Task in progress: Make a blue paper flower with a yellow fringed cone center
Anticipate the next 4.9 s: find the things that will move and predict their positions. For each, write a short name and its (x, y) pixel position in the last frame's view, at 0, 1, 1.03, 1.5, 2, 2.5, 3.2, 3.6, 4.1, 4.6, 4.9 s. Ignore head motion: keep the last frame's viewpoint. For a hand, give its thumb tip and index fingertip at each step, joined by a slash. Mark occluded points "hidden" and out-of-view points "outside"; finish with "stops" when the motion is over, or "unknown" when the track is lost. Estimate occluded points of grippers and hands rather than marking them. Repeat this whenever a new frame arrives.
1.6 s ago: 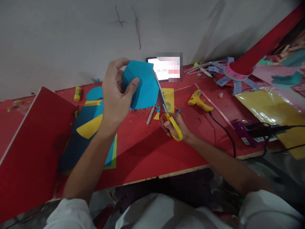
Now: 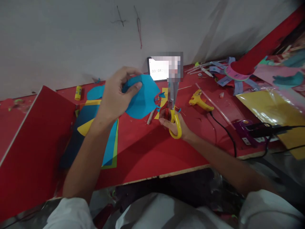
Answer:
blue paper flower cutout: (142, 97) (149, 107) (149, 107) (151, 110) (144, 99) (127, 85) (125, 82) (129, 85) stops
scissors with yellow and red handles: (172, 109) (179, 101) (179, 101) (177, 102) (174, 106) (163, 113) (161, 115) stops
left hand: (146, 84)/(142, 75) (151, 97)/(154, 91) (151, 97)/(154, 91) (155, 101)/(155, 97) (145, 84)/(146, 84) (120, 65)/(127, 63) (115, 62)/(119, 61) (121, 65)/(126, 65) stops
right hand: (158, 119)/(162, 119) (161, 115)/(164, 113) (161, 115)/(164, 113) (160, 115)/(165, 118) (166, 112)/(166, 118) (164, 122)/(161, 123) (159, 126)/(167, 125) stops

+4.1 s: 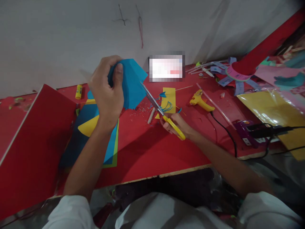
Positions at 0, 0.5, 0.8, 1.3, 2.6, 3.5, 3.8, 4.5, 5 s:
blue paper flower cutout: (131, 83) (131, 83) (131, 83) (131, 83) (139, 87) (148, 115) (146, 117) (146, 117) (151, 116)
scissors with yellow and red handles: (162, 114) (162, 114) (162, 114) (163, 113) (170, 101) (162, 100) stops
left hand: (122, 63)/(126, 63) (124, 62)/(127, 64) (124, 62)/(127, 63) (124, 64)/(124, 65) (131, 66)/(131, 72) (146, 110)/(140, 105) (147, 113)/(140, 108) (151, 117)/(145, 108) (145, 111)/(146, 107)
right hand: (160, 125)/(168, 125) (160, 124)/(169, 125) (159, 124)/(169, 125) (160, 124)/(169, 125) (166, 108)/(174, 110) (156, 111)/(155, 103) (152, 112)/(152, 108) (152, 118)/(148, 115) (160, 109)/(163, 113)

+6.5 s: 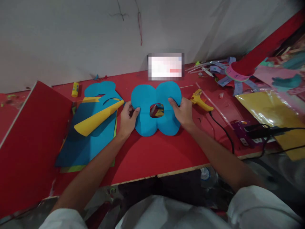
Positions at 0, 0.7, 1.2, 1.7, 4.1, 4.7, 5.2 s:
blue paper flower cutout: (156, 109) (153, 109) (153, 107) (156, 108) (162, 105) (170, 104) (165, 104)
yellow paper cone: (96, 120) (96, 120) (96, 120) (95, 120) (137, 105) (136, 112) (141, 105)
left hand: (140, 108)/(138, 105) (141, 109)/(135, 98) (140, 108)/(132, 95) (122, 105)/(120, 95) (162, 102)/(163, 96) (159, 107)/(166, 100) (168, 106)/(168, 88)
right hand: (168, 97)/(177, 107) (165, 101)/(170, 107) (166, 99)/(176, 109) (165, 99)/(177, 108) (165, 102)/(181, 85) (166, 104)/(167, 103) (166, 102)/(167, 103)

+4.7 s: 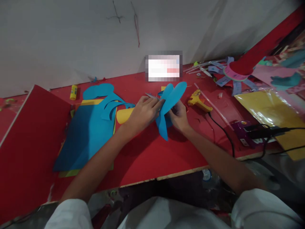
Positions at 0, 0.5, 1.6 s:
blue paper flower cutout: (168, 106) (163, 106) (144, 105)
yellow paper cone: (133, 115) (138, 109) (157, 101)
left hand: (158, 109)/(165, 102) (166, 108)/(166, 90) (136, 96)/(138, 82)
right hand: (164, 106)/(165, 104) (164, 104)/(166, 105) (180, 91)/(173, 93)

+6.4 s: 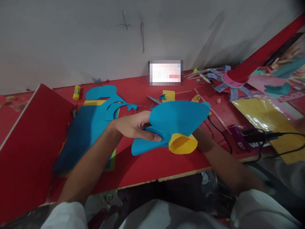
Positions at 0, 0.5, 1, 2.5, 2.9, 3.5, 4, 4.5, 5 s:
blue paper flower cutout: (173, 122) (162, 105) (145, 108) (149, 111) (149, 112) (150, 113) (150, 114) (150, 116) (139, 113)
yellow paper cone: hidden hidden (142, 117) (149, 114) (146, 118) (146, 116) (144, 118) stops
left hand: (163, 145)/(176, 139) (156, 107)/(158, 100) (129, 108)/(123, 108) (120, 112)/(114, 107) (143, 122)/(140, 112) (141, 118)/(136, 109) (142, 117)/(121, 98) (132, 111)/(127, 99) (126, 107)/(120, 101)

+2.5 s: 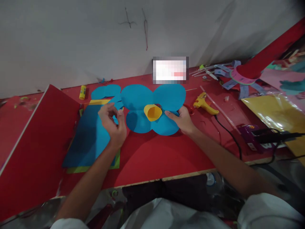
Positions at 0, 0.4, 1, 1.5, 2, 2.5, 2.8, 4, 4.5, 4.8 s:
blue paper flower cutout: (153, 109) (152, 110) (153, 112) (154, 113) (154, 114) (143, 112) (115, 99) (119, 98) stops
scissors with yellow and red handles: (184, 111) (184, 111) (184, 111) (184, 111) (184, 111) (184, 111) (184, 111) (184, 111) (184, 111) (170, 105)
yellow paper cone: (153, 113) (149, 117) (150, 114) (148, 117) (148, 117) (148, 117) (148, 117) (140, 113) (131, 111) (132, 111)
left hand: (123, 111)/(118, 106) (147, 121)/(143, 111) (145, 117)/(139, 108) (145, 116)/(125, 96) (136, 110)/(131, 98) (129, 106)/(124, 99) (106, 101)/(101, 99) (140, 111)/(142, 104) (128, 105)/(135, 103) (128, 105)/(134, 103)
right hand: (164, 111)/(164, 104) (160, 117)/(160, 109) unknown

